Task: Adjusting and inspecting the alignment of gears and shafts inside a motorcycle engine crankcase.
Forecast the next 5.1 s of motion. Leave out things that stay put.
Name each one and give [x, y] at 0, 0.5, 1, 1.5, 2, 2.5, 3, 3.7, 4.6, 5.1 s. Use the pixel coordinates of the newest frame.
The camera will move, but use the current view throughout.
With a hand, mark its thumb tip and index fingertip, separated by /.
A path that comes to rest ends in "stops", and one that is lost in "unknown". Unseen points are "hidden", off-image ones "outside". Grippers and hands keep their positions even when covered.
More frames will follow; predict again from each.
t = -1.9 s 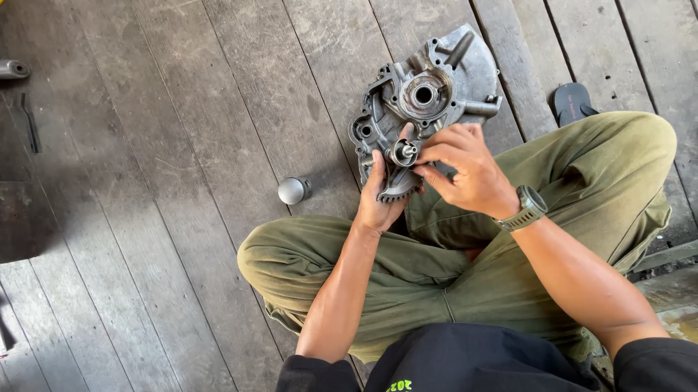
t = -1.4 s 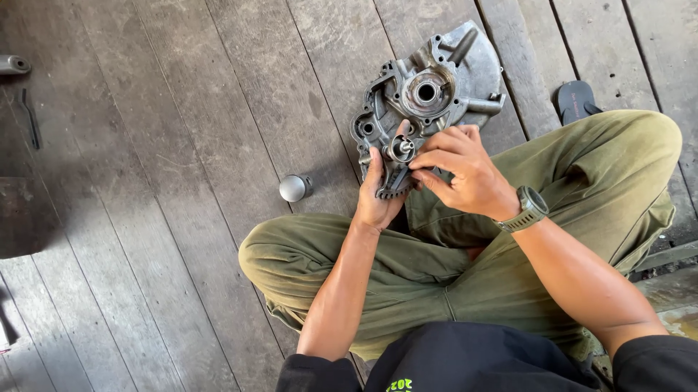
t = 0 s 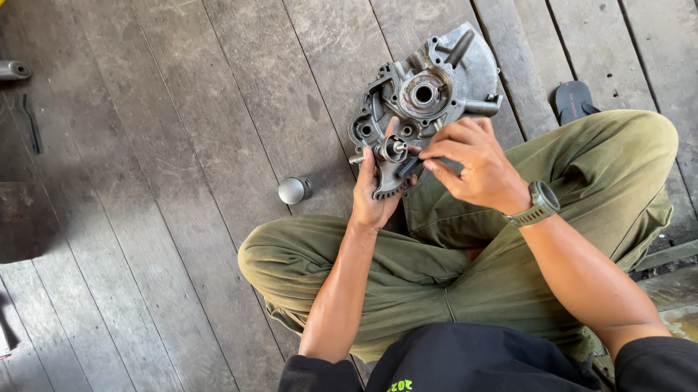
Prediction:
small blue and black brush: [412, 164] [405, 172] [411, 164] [416, 160] [405, 173] [402, 176] [408, 171] [401, 180] [400, 173] [409, 161]
right hand: [426, 161]/[425, 160] [418, 168]/[415, 168] [427, 162]/[422, 159] [430, 156]/[427, 154] [420, 169]/[414, 167] [416, 172]/[411, 173] [422, 166]/[416, 164] [415, 174]/[409, 176] [417, 171]/[407, 167] [424, 158]/[416, 155]

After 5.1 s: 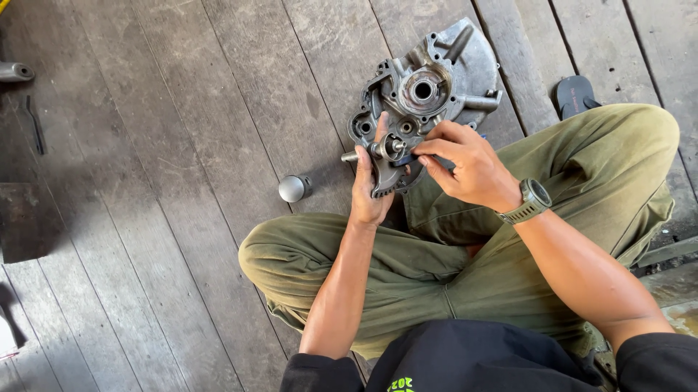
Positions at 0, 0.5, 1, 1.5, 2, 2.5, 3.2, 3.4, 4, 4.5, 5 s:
small blue and black brush: [408, 159] [399, 171] [394, 173] [397, 165] [393, 168] [395, 164] [398, 162] [406, 154] [414, 147] [413, 148] [395, 168]
left hand: [353, 149]/[381, 111] [352, 148]/[381, 109] [352, 151]/[373, 111] [344, 151]/[372, 110] [344, 149]/[376, 116] [350, 146]/[381, 114] [356, 144]/[397, 119] [357, 145]/[393, 117] [357, 144]/[403, 124] [359, 145]/[392, 116] [358, 147]/[391, 114]
right hand: [423, 156]/[415, 153] [415, 168]/[403, 164] [409, 172]/[400, 166] [411, 163]/[403, 160] [415, 165]/[402, 162] [415, 161]/[405, 152] [416, 158]/[409, 155] [421, 151]/[416, 147] [424, 146]/[421, 143] [423, 147]/[422, 144] [413, 161]/[410, 162]

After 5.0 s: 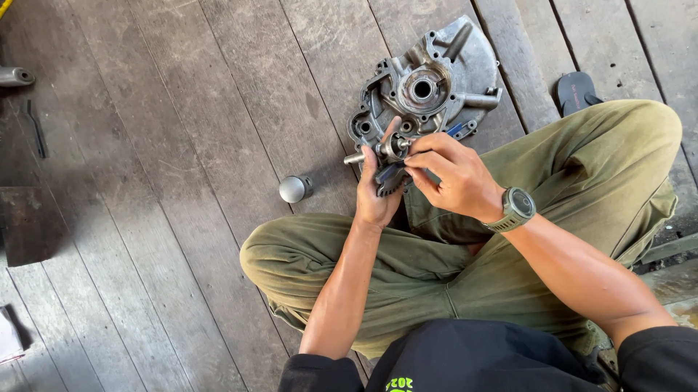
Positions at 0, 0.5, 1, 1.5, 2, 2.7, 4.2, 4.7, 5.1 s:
left hand: [357, 149]/[390, 116] [351, 150]/[380, 119] [356, 148]/[377, 117] [359, 150]/[371, 137] [353, 147]/[377, 138] [356, 148]/[378, 140] stops

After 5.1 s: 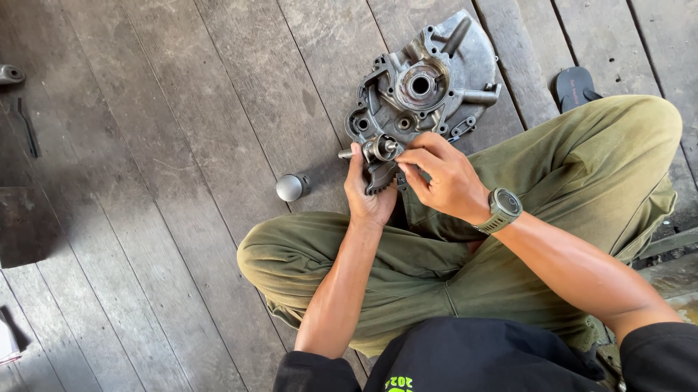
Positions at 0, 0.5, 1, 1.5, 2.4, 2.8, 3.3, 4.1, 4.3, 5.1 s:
metal shaft with toothed sector gear: [377, 157] [378, 157] [381, 156] [380, 156] [379, 154] [384, 149] stops
left hand: [352, 148]/[373, 143] [351, 148]/[372, 143] [354, 147]/[376, 142] [352, 147]/[373, 143] [352, 143]/[376, 140] [357, 140]/[379, 132] stops

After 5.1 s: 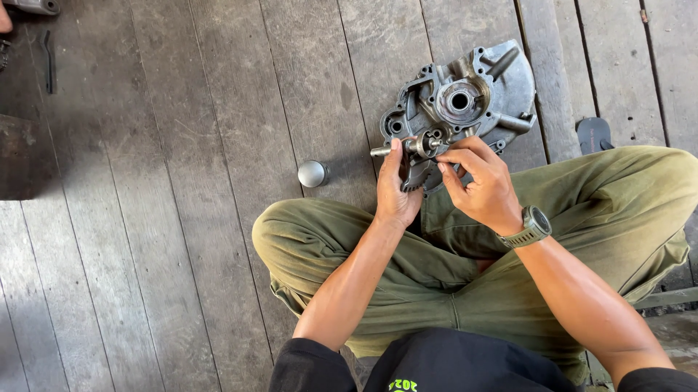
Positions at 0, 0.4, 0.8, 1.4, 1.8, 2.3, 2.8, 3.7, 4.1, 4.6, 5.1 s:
left hand: [392, 141]/[415, 138] [393, 141]/[415, 139] [392, 141]/[414, 139] [395, 142]/[416, 138] [390, 142]/[414, 137] [391, 141]/[416, 138] [396, 143]/[419, 136] [416, 149]/[421, 137] [405, 147]/[410, 131] [413, 150]/[414, 133] [422, 157]/[413, 133]
right hand: [444, 159]/[437, 157] [446, 161]/[436, 158] [444, 163]/[436, 162] [446, 161]/[437, 160] [446, 160]/[438, 158] [440, 166]/[433, 165] [445, 162]/[441, 156] [443, 173]/[443, 176] [441, 176]/[439, 180] [444, 167]/[437, 178] [451, 162]/[446, 177]

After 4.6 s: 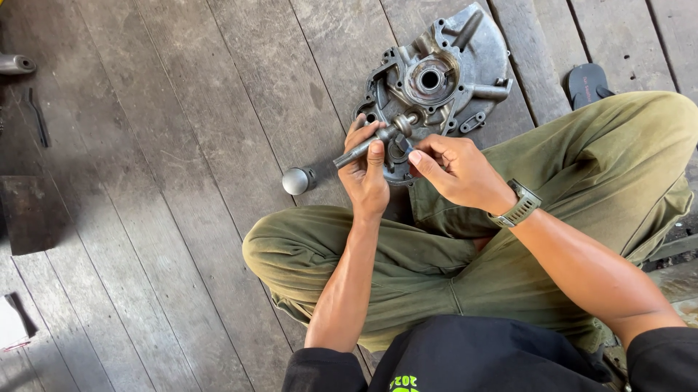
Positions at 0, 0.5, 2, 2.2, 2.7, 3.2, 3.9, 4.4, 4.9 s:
metal shaft with toothed sector gear: [386, 135] [388, 137] [401, 147] [396, 146] [396, 146] [401, 147] stops
small blue and black brush: [408, 147] [407, 144] [420, 137] [421, 134] [418, 138] stops
left hand: [380, 143]/[379, 124] [390, 149]/[379, 125] [416, 148]/[396, 137] [412, 147]/[391, 138] [411, 147]/[389, 136] [418, 150]/[394, 139] stops
right hand: [417, 154]/[413, 165] [424, 147]/[423, 162] [428, 139]/[428, 151] [435, 134]/[436, 143] [430, 134]/[429, 144] [426, 136]/[425, 147] stops

